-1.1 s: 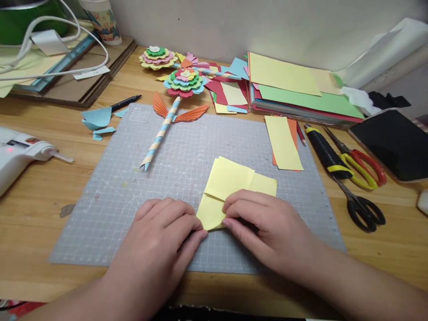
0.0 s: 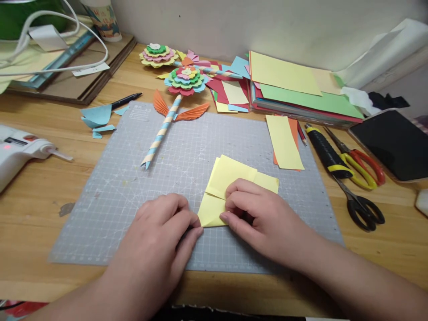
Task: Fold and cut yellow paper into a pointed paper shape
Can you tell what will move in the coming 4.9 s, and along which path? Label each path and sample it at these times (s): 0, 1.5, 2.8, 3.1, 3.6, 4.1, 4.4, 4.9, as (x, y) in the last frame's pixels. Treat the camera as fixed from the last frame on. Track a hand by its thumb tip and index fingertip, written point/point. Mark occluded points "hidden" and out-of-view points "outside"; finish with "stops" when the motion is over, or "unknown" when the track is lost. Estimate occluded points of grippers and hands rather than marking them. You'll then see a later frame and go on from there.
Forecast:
left hand: (195, 225)/(199, 230) (196, 247)/(212, 228) (194, 244)/(204, 231) (195, 243)/(202, 234) (201, 246)/(214, 230) (201, 241)/(214, 225) (200, 243)/(213, 223) (195, 242)/(214, 223)
right hand: (226, 213)/(233, 224) (227, 210)/(232, 221) (229, 209)/(234, 220) (230, 210)/(234, 220) (229, 210)/(233, 220) (230, 211)/(232, 218) (224, 240)/(219, 230) (244, 241)/(226, 226)

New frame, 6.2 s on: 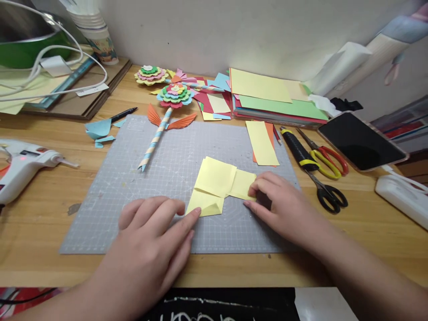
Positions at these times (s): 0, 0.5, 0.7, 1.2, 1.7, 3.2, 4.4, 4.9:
folded yellow paper: (219, 185) (195, 181) (198, 180) (192, 178) (192, 181) (194, 177) stops
left hand: (188, 230)/(201, 213) (214, 205)/(210, 209) (211, 205)/(211, 208) (202, 204)/(202, 209) (198, 208)/(201, 219) (211, 200)/(203, 209) stops
right hand: (249, 200)/(251, 198) (231, 198)/(230, 208) (244, 200)/(229, 191) (241, 211)/(232, 209) (238, 223)/(230, 226) stops

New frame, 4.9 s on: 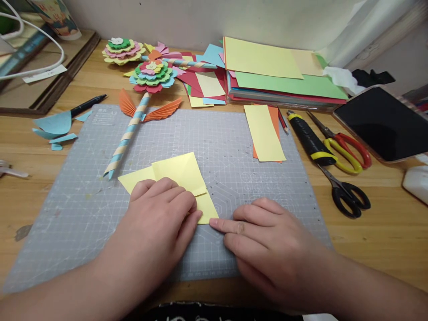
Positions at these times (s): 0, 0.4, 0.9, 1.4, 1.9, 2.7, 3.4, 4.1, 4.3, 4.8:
left hand: (198, 209)/(188, 222) (200, 212)/(192, 220) (201, 212)/(193, 221) (200, 211)/(193, 221) (199, 212)/(193, 220) (189, 210)/(177, 222) (189, 208)/(180, 220) (180, 245)/(194, 231) (196, 255)/(204, 233) (201, 248)/(206, 230)
right hand: (235, 245)/(226, 248) (236, 250)/(229, 252) (239, 261)/(235, 261) (241, 253)/(236, 258) (235, 263)/(230, 259) (235, 255)/(228, 257) (229, 256)/(224, 256) (223, 248)/(220, 249) (224, 245)/(218, 246) (225, 243)/(217, 244)

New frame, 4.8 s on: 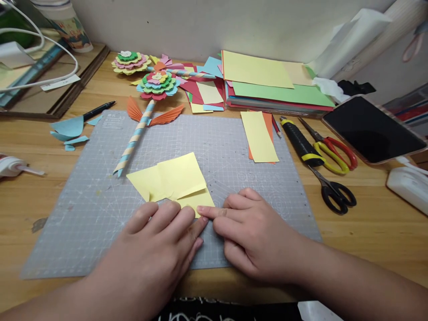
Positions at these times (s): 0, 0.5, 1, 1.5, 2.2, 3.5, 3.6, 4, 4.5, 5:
folded yellow paper: (176, 183) (176, 184) (176, 184) (175, 184) (175, 183) (176, 182) (177, 183) (212, 201) (214, 203) (212, 198)
left hand: (201, 236)/(206, 223) (174, 243)/(180, 224) (176, 231)/(188, 208) (174, 233)/(187, 209) (173, 234)/(183, 210) (155, 205)/(150, 187) (156, 203)/(150, 179) (188, 203)/(195, 164) (187, 197)/(201, 181) (201, 219)/(208, 219)
right hand: (223, 234)/(216, 236) (224, 236)/(221, 239) (219, 239)/(218, 241) (212, 241)/(207, 233) (218, 243)/(216, 243) (187, 179)/(185, 152) (191, 182)/(183, 169) (241, 196)/(227, 204) (242, 220)/(223, 224) (253, 199)/(226, 202)

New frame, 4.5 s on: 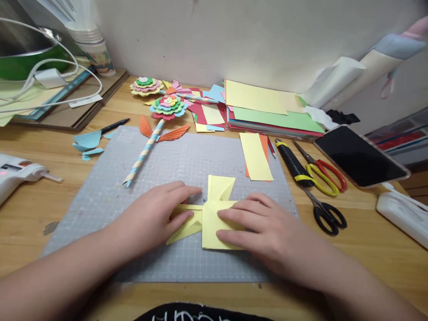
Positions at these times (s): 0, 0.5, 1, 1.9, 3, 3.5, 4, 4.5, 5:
folded yellow paper: (213, 217) (211, 211) (209, 218) (210, 200) (211, 201) (208, 199) (212, 202) stops
left hand: (188, 209)/(202, 194) (200, 231)/(207, 232) (194, 219)/(202, 216) (199, 217)/(192, 198) (192, 219)/(202, 217) (190, 220)/(196, 218) (191, 234)/(199, 235) (190, 241)/(187, 243) (191, 240)/(187, 251)
right hand: (237, 235)/(220, 237) (249, 215)/(224, 216) (219, 232)/(207, 223) (232, 208)/(221, 209) (235, 220)/(223, 218) (211, 233)/(201, 214) (226, 215)/(215, 210) (217, 256)/(215, 260) (212, 245)/(218, 250)

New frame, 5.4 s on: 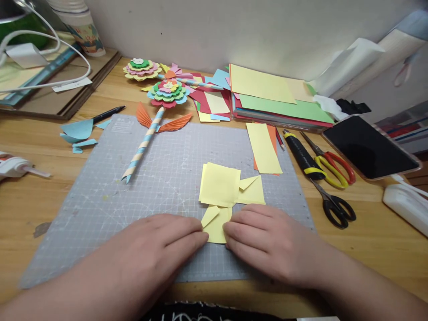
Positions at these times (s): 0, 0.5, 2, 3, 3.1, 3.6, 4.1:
left hand: (180, 248)/(213, 242) (178, 251)/(192, 258) (194, 231)/(198, 243) (202, 232)/(201, 243) (201, 231)/(201, 239) (203, 232)/(215, 235) (190, 240)/(215, 234)
right hand: (232, 244)/(235, 252) (227, 235)/(228, 244) (225, 226)/(230, 233) (224, 217)/(228, 227) stops

